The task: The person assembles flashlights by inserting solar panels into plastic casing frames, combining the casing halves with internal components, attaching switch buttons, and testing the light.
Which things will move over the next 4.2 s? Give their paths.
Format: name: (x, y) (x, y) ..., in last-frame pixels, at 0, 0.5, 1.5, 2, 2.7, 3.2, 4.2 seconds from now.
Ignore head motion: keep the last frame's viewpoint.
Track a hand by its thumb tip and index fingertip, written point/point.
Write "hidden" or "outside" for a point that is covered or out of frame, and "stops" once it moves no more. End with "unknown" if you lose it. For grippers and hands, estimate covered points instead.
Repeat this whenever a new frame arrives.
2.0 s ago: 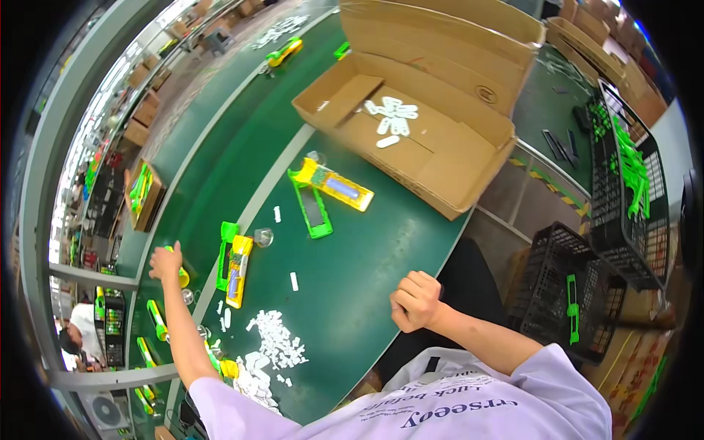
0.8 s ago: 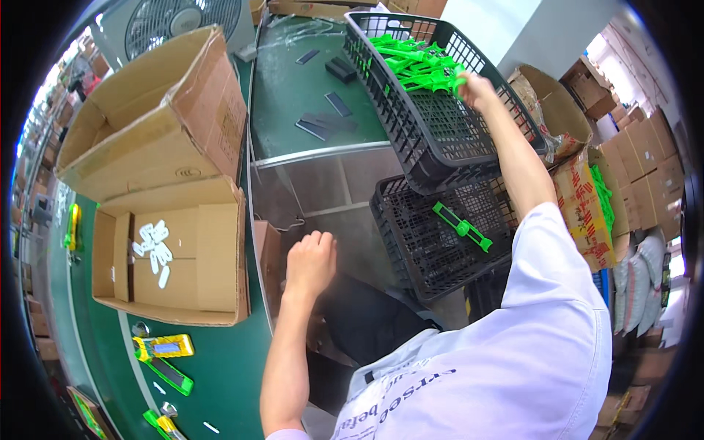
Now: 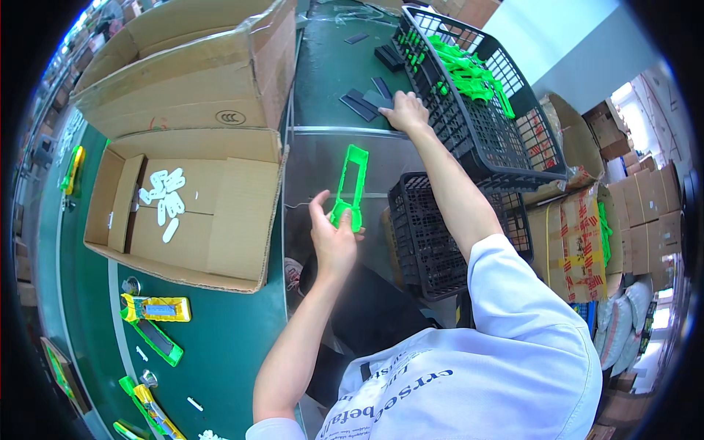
black solar panel: (377, 101) (363, 137) (356, 167) (352, 177) (362, 179) (347, 183) (347, 182)
left hand: (346, 209)/(330, 194) (340, 200)/(347, 207) (342, 198)/(347, 204) (340, 198)/(346, 203) (341, 198)/(345, 193) stops
right hand: (382, 109)/(399, 99) (368, 130)/(367, 130) (365, 148)/(370, 134) (358, 168)/(367, 151) (371, 170)/(380, 159) (355, 179)/(359, 170) (354, 173)/(357, 163)

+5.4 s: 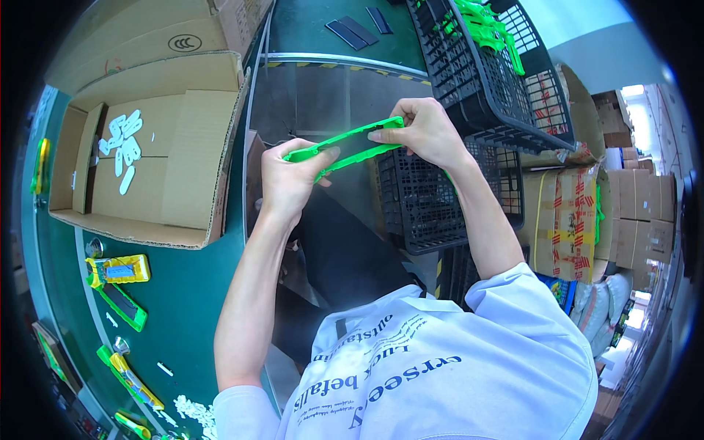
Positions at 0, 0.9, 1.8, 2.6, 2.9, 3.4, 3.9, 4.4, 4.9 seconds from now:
green plastic casing frame: (345, 147) (343, 143) (372, 176) (447, 206) stops
black solar panel: (352, 145) (350, 141) (372, 176) (444, 208) stops
green plastic casing frame: hidden hidden hidden hidden (479, 5) (361, 124) (334, 120) (325, 121) (322, 113)
black solar panel: (357, 31) (357, 31) (357, 31) (357, 31) (357, 31) (357, 31) (361, 33) (347, 54) (335, 99)
left hand: (338, 153)/(330, 152) (335, 149)/(324, 152) (351, 166)/(343, 151) (342, 159)/(343, 158) (341, 155)/(343, 157) (327, 143)/(339, 146) (325, 143)/(327, 142) (319, 142)/(326, 142) (310, 128)/(323, 135)
right hand: (374, 137)/(396, 133) (372, 133)/(393, 129) (415, 200)/(427, 176) (455, 46)/(452, 39) (484, 8)/(491, 13) (396, 81)/(384, 86) (357, 39)/(369, 35) (341, 58)/(345, 49) (333, 101)/(331, 90)

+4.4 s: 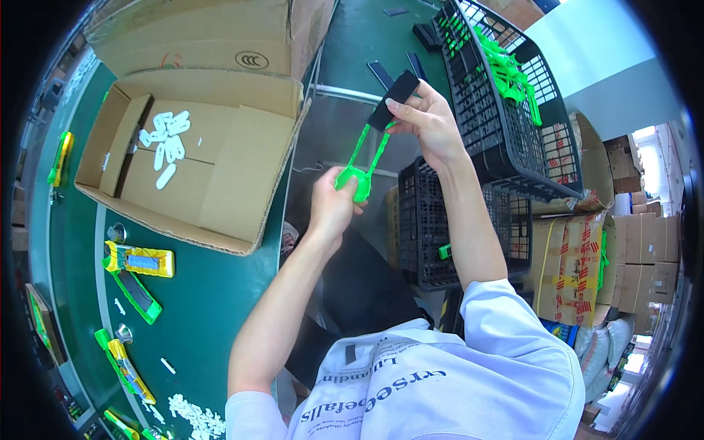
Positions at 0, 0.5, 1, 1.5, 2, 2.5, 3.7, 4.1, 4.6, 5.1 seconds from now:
green plastic casing frame: (364, 157) (363, 149) (360, 155) (361, 166) (368, 158) (365, 155) (384, 166) (384, 186) (379, 184) (478, 218)
black solar panel: (393, 100) (378, 139) (377, 140) (376, 140) (385, 141) (379, 146) (390, 163) (392, 185) (387, 183) (475, 214)
left hand: (356, 176)/(362, 177) (351, 162)/(361, 170) (354, 163)/(360, 169) (362, 168)/(364, 173) (354, 167)/(360, 172) (353, 165)/(359, 163) (361, 173)/(366, 175) (382, 192)/(374, 189) (379, 192)/(370, 186) (393, 198)/(372, 179)
right hand: (388, 103)/(392, 95) (377, 141)/(375, 131) (374, 144)/(373, 133) (372, 146)/(378, 122) (386, 138)/(403, 118) (378, 146)/(398, 130) (417, 153)/(433, 142) (414, 184)/(432, 181) (411, 189)/(426, 167) (489, 236)/(493, 238)

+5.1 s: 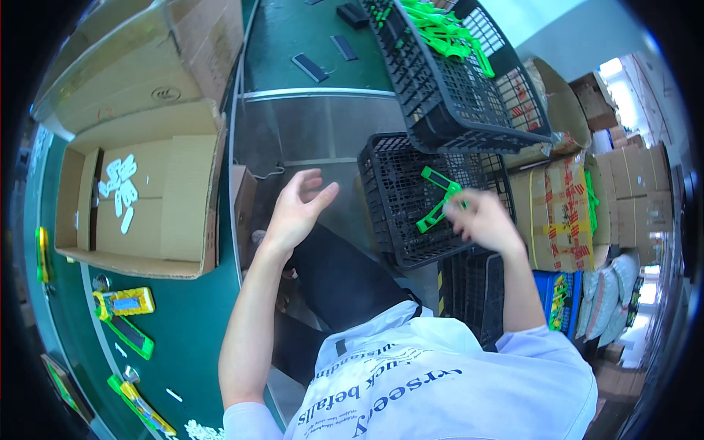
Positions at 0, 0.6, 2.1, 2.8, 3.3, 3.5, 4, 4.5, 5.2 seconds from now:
green plastic casing frame: hidden hidden (287, 160) (316, 155) (305, 150) (300, 153) (300, 145) (302, 150) (326, 168)
black solar panel: (310, 67) (310, 67) (304, 65) (308, 78) (313, 131) (308, 149) (300, 141) (306, 143) (330, 165)
left hand: (339, 187)/(319, 172) (324, 208)/(316, 195) (286, 162)/(301, 166) (303, 177)/(307, 167) (294, 167)/(299, 165) (292, 168)/(297, 165) (287, 167)/(292, 164) (285, 170)/(291, 164) (313, 179)/(312, 175)
right hand: (454, 202)/(461, 202) (463, 76)/(462, 59) (299, 70)/(310, 59) (306, 78)/(310, 70) (321, 138)/(306, 127) (315, 147)/(308, 121) (311, 126)/(314, 103) (320, 132)/(327, 114) (348, 155)/(363, 146)

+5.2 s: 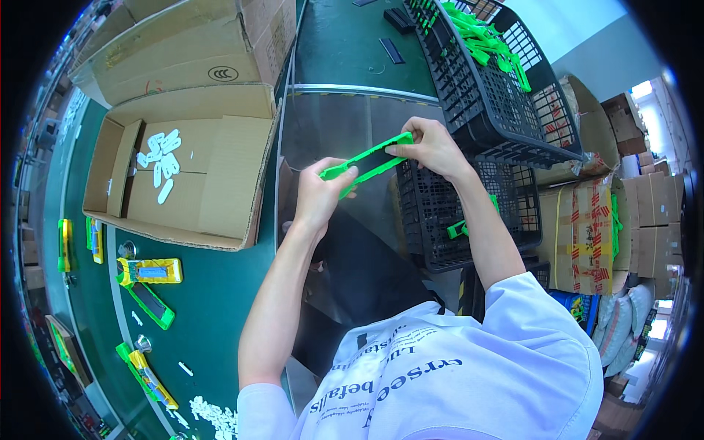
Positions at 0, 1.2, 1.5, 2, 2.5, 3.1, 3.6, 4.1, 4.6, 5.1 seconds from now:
green plastic casing frame: (367, 162) (370, 171) (369, 173) (376, 185) (431, 192) hidden hidden hidden hidden hidden
black solar panel: (373, 159) (376, 171) (376, 173) (384, 184) (440, 197) hidden hidden hidden hidden hidden
green and yellow flashlight: (64, 244) (64, 244) (64, 244) (64, 244) (64, 244) (64, 244) (69, 257) (109, 314) (312, 392) (292, 386)
left hand: (355, 171)/(354, 167) (360, 175)/(351, 174) (360, 176)/(352, 174) (359, 183)/(350, 180) (379, 195)/(362, 170) (115, 191)/(127, 187) (77, 274)/(65, 276) (123, 354)/(104, 341) (283, 404)/(270, 383) (287, 386)/(251, 382)
right hand: (389, 152)/(404, 145) (401, 170)/(421, 164) (399, 175)/(421, 169) (407, 199)/(410, 165) (451, 215)/(462, 196) (313, 298)/(321, 295) (259, 318)/(262, 312) (244, 323)/(251, 324) (280, 363)/(294, 392) (283, 365)/(285, 377)

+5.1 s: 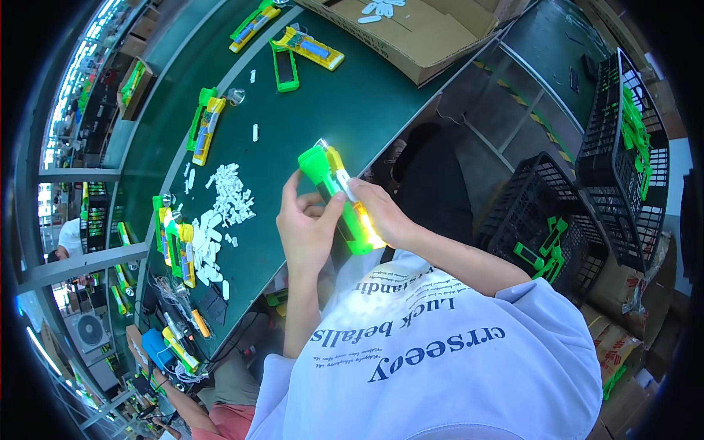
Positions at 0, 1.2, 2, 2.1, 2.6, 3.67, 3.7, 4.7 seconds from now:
green and yellow flashlight: (341, 200) (347, 189) (355, 194) (360, 189) (382, 174) (380, 185) (377, 186) (379, 192)
white oval switch piece: (225, 289) (225, 289) (225, 289) (225, 289) (225, 289) (238, 277) (237, 277) (356, 191)
left hand: (338, 195)/(308, 173) (353, 196)/(333, 176) (348, 195)/(335, 185) (353, 190)/(342, 185) (246, 229)/(241, 228) (244, 276)/(234, 266) (243, 280)/(234, 270) (361, 201)/(353, 188)
right hand: (351, 181)/(335, 198) (360, 179)/(345, 188) (363, 205)/(345, 171) (365, 213)/(351, 160) (358, 198)/(367, 173) (365, 213)/(363, 187) (364, 216)/(361, 190) (368, 225)/(358, 184)

